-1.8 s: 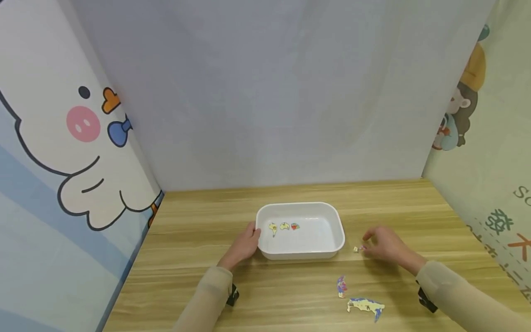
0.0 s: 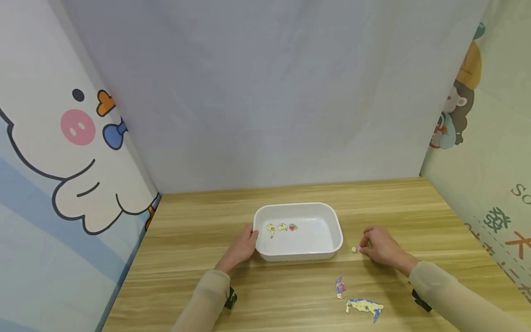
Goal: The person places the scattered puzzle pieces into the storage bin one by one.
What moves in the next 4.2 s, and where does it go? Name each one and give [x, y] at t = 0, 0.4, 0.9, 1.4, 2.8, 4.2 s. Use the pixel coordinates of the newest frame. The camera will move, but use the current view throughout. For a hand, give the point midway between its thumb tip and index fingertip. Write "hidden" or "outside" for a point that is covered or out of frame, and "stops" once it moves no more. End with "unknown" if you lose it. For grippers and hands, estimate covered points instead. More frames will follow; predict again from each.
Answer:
small pink puzzle piece: [359, 249] [359, 249] [359, 245] [359, 239] [309, 216] [302, 225]
right hand: [351, 244] [351, 244] [351, 240] [351, 234] [303, 213] [297, 222]

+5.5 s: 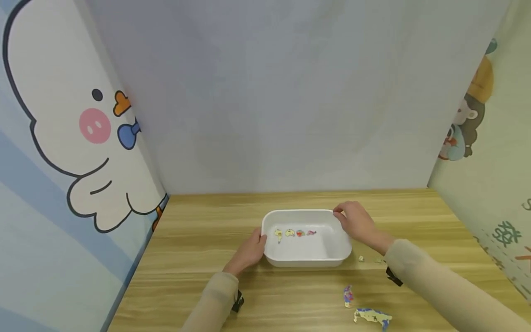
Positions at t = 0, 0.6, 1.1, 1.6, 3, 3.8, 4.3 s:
tiny yellow puzzle piece: [361, 258] [361, 258] [361, 258] [361, 258] [352, 230] [328, 222] [325, 225]
right hand: [327, 210] [352, 212] [354, 232] [352, 253] [345, 228] [322, 220] [318, 224]

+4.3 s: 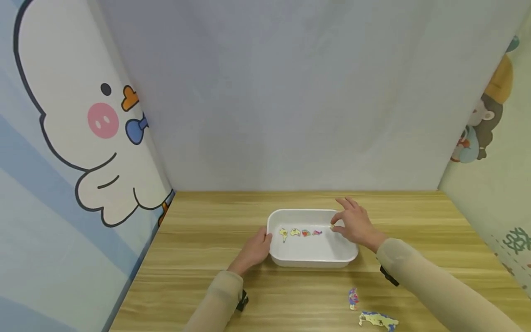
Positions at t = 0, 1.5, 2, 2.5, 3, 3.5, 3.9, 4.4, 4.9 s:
right hand: [325, 224] [319, 229] [320, 226] [331, 229] [364, 239] [378, 257] stops

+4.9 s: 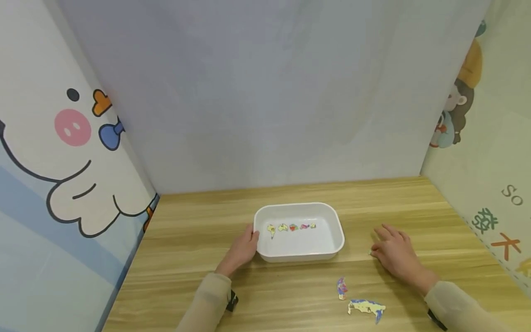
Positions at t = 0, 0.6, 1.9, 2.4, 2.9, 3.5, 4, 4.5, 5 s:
small green puzzle piece: [373, 250] [369, 245] [337, 214] [327, 211] [322, 219] [320, 222] stops
right hand: [363, 247] [362, 241] [330, 212] [322, 210] [316, 217] [314, 220] [315, 222] [314, 224] [317, 218]

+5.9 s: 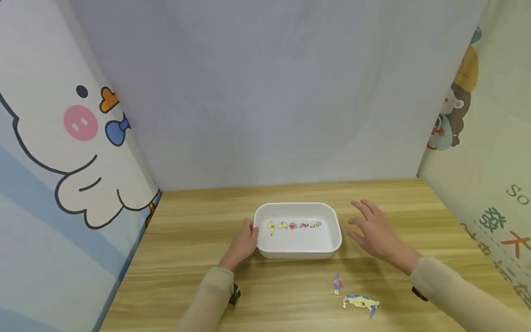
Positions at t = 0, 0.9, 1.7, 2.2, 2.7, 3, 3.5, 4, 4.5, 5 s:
purple figure puzzle piece: [338, 283] [338, 283] [339, 284] [339, 281] [337, 266] [337, 247] [326, 224] [305, 223] [292, 228] [280, 234]
right hand: [341, 225] [333, 273] [331, 277] [331, 274] [332, 261] [331, 244] [321, 224] [300, 223] [288, 229] [277, 233]

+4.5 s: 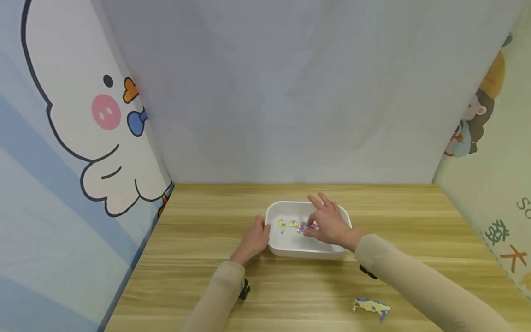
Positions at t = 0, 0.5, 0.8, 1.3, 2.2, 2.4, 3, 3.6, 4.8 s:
purple figure puzzle piece: [304, 228] [292, 232] [288, 237] [287, 240] [291, 242] stops
right hand: [301, 228] [289, 232] [285, 235] [287, 238] [299, 232] [305, 233] [332, 232] [366, 295] [370, 302]

